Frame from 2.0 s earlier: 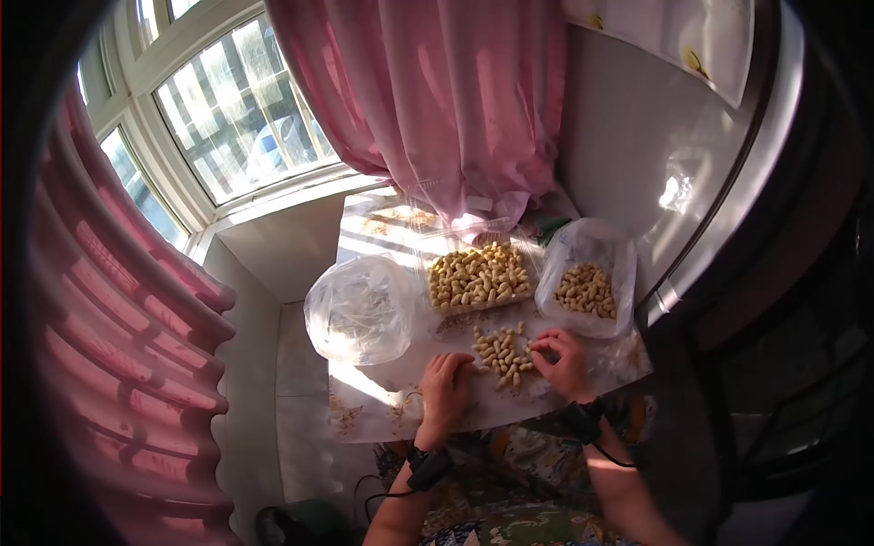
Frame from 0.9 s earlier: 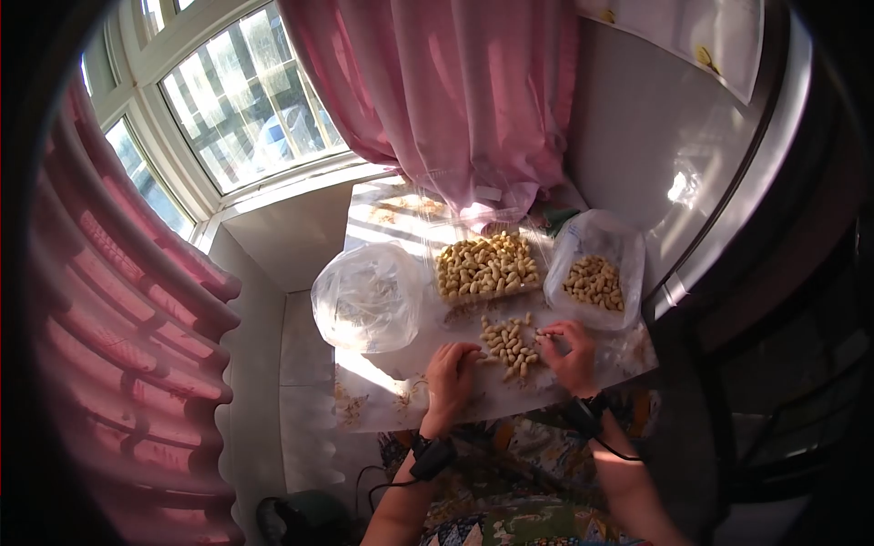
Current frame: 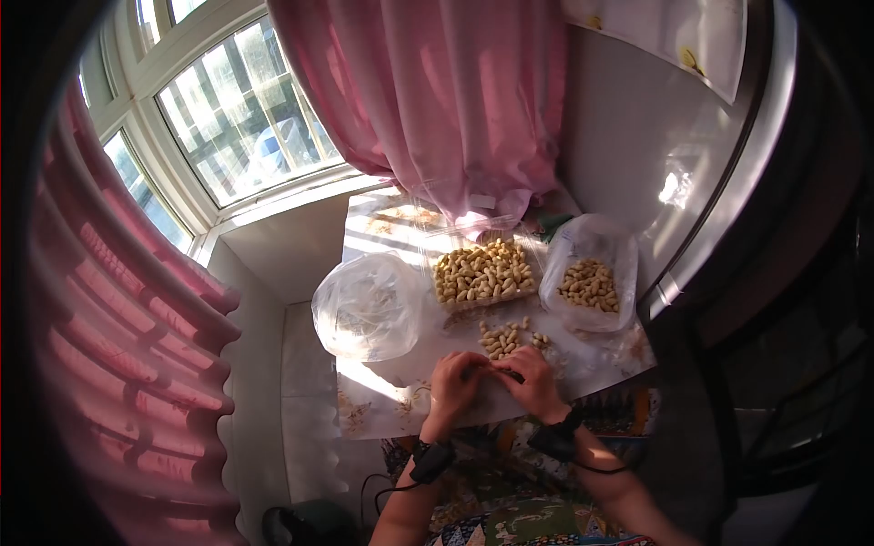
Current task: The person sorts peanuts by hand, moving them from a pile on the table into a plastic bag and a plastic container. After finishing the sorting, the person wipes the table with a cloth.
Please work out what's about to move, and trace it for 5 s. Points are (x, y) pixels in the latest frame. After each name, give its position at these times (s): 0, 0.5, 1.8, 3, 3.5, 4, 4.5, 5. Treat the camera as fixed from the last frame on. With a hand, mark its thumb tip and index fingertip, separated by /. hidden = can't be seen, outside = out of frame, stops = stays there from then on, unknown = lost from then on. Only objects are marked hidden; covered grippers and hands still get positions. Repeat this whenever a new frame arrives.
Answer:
peanut in shell: (490, 366) (492, 367) (495, 368) (519, 351) (577, 303) hidden hidden hidden
right hand: (496, 374)/(494, 364) (497, 375)/(497, 362) (497, 371)/(502, 367) (518, 357)/(520, 349) (578, 313)/(583, 302) (520, 359)/(520, 345) (518, 360)/(518, 345) (520, 363)/(515, 353)

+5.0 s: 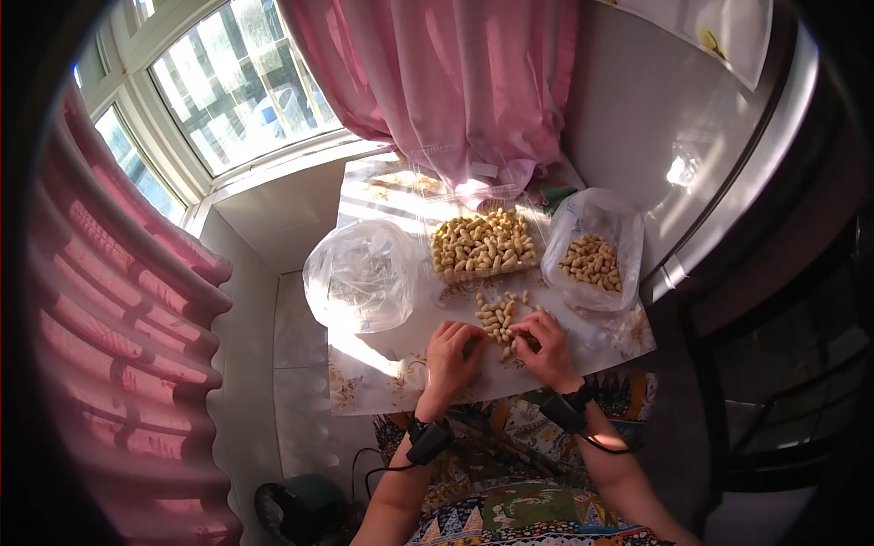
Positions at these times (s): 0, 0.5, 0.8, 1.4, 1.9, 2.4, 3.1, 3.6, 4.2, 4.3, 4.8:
peanut in shell: hidden hidden hidden hidden hidden (536, 316) (546, 313) (559, 318) (515, 271) (510, 261) hidden
right hand: (519, 339)/(515, 328) (533, 322)/(529, 315) (532, 323)/(529, 315) (536, 320)/(535, 311) (535, 320)/(535, 312) (537, 321)/(537, 312) (549, 317)/(553, 306) (561, 327)/(566, 315) (523, 285)/(521, 276) (516, 275)/(515, 263) (527, 325)/(525, 311)

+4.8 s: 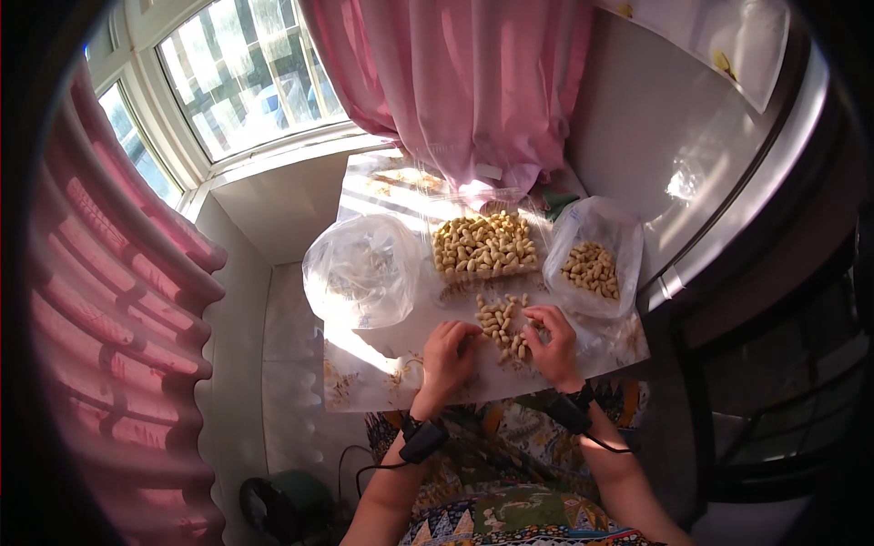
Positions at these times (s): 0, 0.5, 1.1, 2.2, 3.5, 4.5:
peanut in shell: hidden (522, 301) (509, 240) hidden hidden hidden
right hand: (527, 328)/(526, 314) (534, 314)/(531, 301) (513, 241)/(510, 243) (541, 321)/(543, 315) (530, 331)/(531, 319) (525, 332)/(530, 327)

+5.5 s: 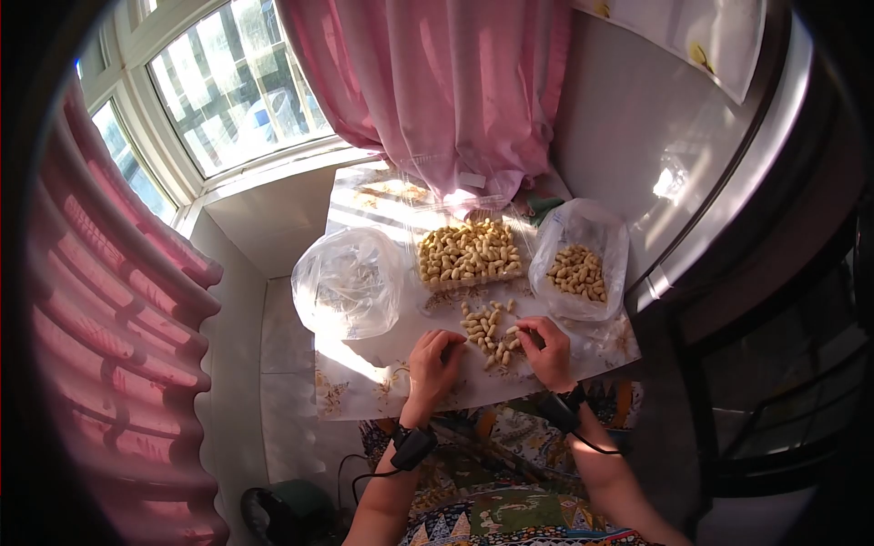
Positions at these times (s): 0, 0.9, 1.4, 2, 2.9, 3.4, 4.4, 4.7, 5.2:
peanut in shell: (513, 329) (512, 330) (497, 265) hidden hidden hidden hidden hidden hidden
left hand: (460, 346)/(460, 341) (453, 353)/(460, 342) (457, 349)/(460, 339) (455, 354)/(463, 336) (475, 359)/(474, 334) (480, 364)/(479, 335) (480, 359)/(479, 333) (478, 356)/(477, 333) (473, 356)/(474, 336)
right hand: (520, 332)/(520, 323) (518, 333)/(519, 324) (503, 272)/(505, 257) (524, 331)/(522, 321) (498, 353)/(506, 315) (508, 348)/(516, 333) (514, 330)/(518, 324) (520, 332)/(521, 322) (563, 319)/(586, 289)

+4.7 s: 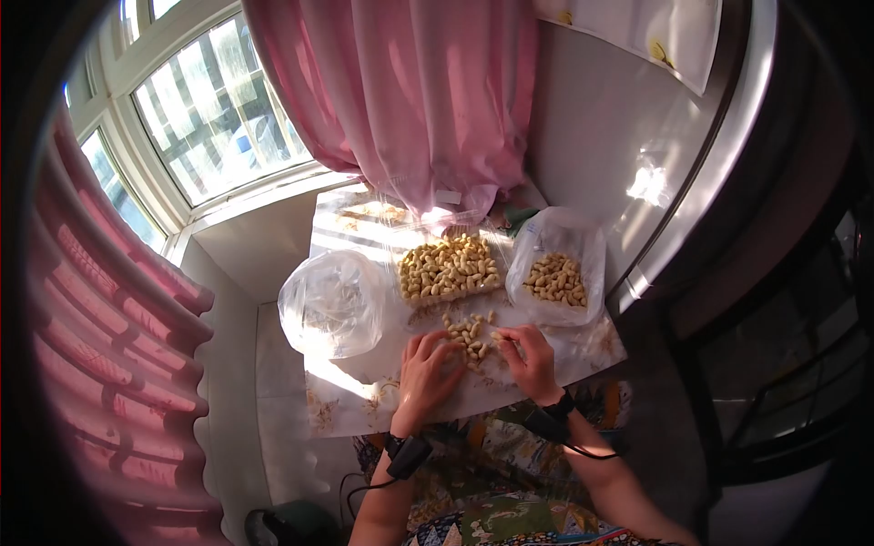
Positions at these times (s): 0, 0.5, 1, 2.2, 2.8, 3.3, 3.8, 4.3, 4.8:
right hand: (500, 342)/(500, 332) (543, 326)/(564, 295) (532, 332)/(540, 323) (497, 333)/(498, 312) (498, 333)/(498, 314) (503, 339)/(505, 319) (502, 433)/(507, 422) (507, 463)/(512, 459) (533, 400)/(536, 395)

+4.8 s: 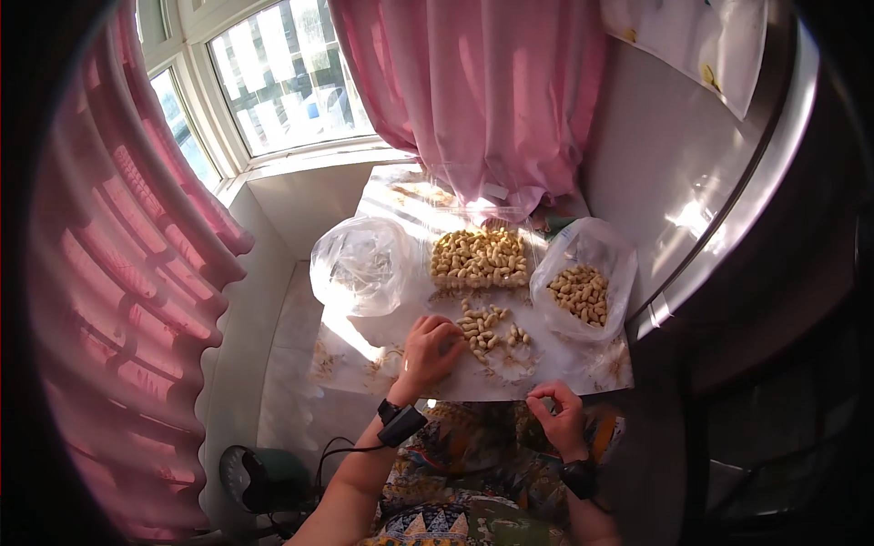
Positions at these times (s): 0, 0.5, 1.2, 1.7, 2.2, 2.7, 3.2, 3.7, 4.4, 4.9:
left hand: (460, 343)/(457, 334) (459, 346)/(457, 327) (460, 344)/(460, 317) (463, 350)/(465, 320) (464, 347)/(461, 322) (463, 349)/(462, 326) (445, 334)/(440, 314) stops
right hand: (527, 400)/(531, 397) (511, 348)/(520, 327) (498, 335)/(500, 316) (483, 334)/(484, 321) (477, 339)/(478, 328) (475, 341)/(481, 327) (469, 321)/(469, 313) (458, 313)/(457, 304) (489, 325)/(493, 319) (478, 322)/(485, 317)

